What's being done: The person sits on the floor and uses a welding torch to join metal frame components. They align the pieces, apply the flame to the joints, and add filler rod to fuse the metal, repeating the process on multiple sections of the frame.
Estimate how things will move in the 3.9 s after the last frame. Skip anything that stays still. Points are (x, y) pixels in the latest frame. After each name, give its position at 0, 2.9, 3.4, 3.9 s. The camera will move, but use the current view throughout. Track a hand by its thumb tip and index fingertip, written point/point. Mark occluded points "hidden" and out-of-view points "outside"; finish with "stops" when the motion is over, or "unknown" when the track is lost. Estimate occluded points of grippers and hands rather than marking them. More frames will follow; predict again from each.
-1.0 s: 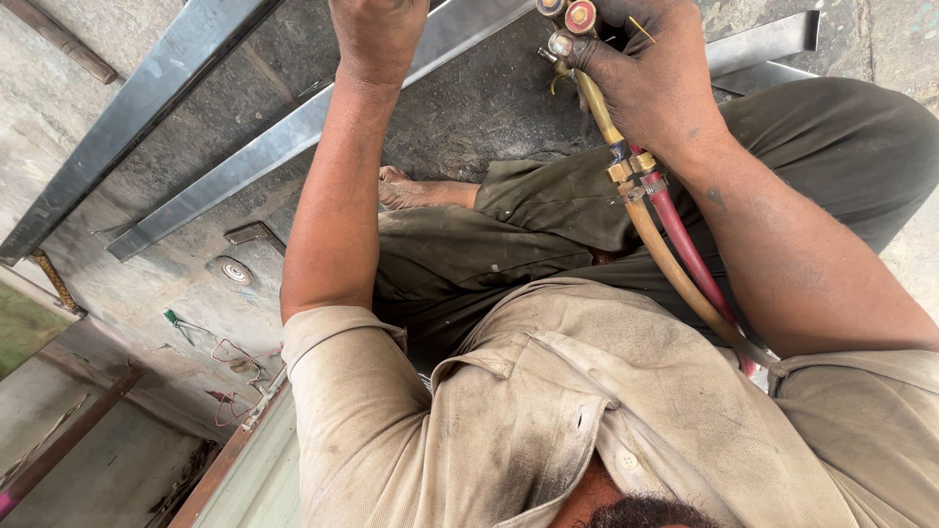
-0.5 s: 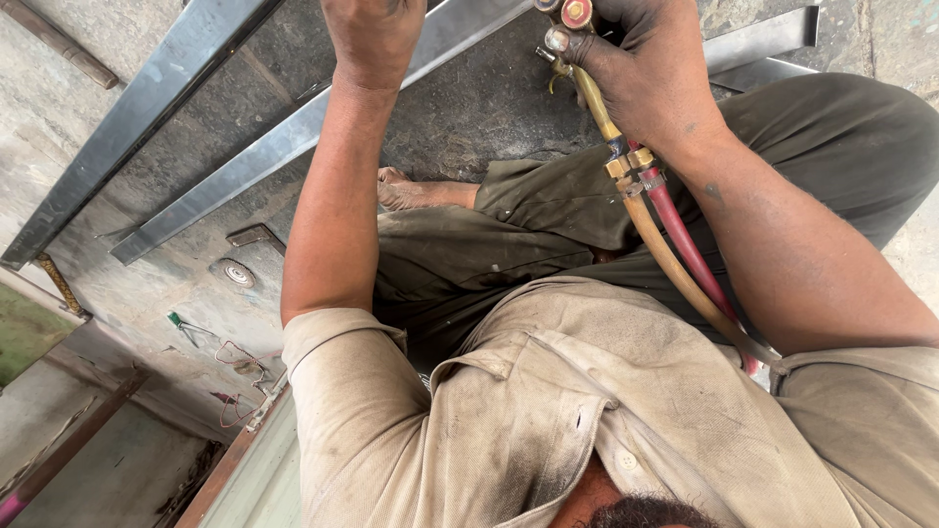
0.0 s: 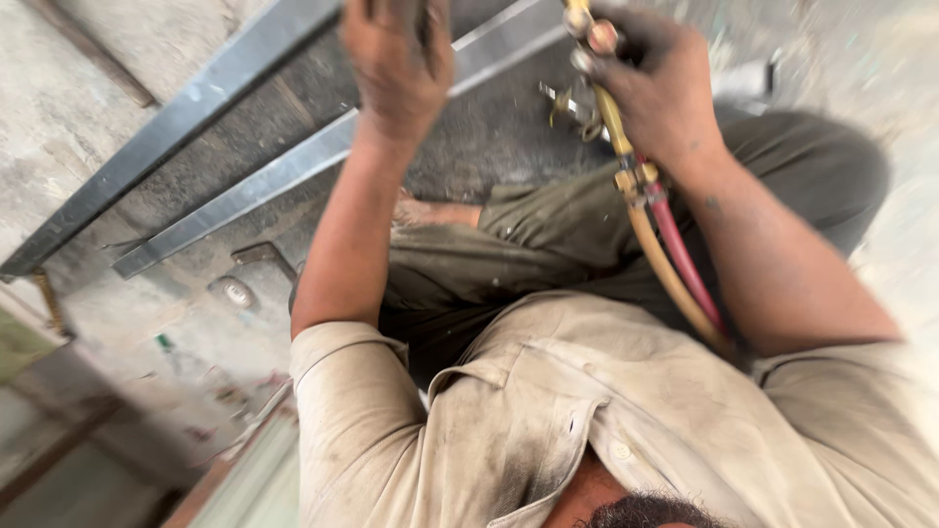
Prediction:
brass welding torch with hoses: (605, 100) (506, 132) stops
right hand: (588, 64)/(589, 28) (510, 176)/(515, 117) (504, 163)/(515, 104) (506, 163)/(520, 124)

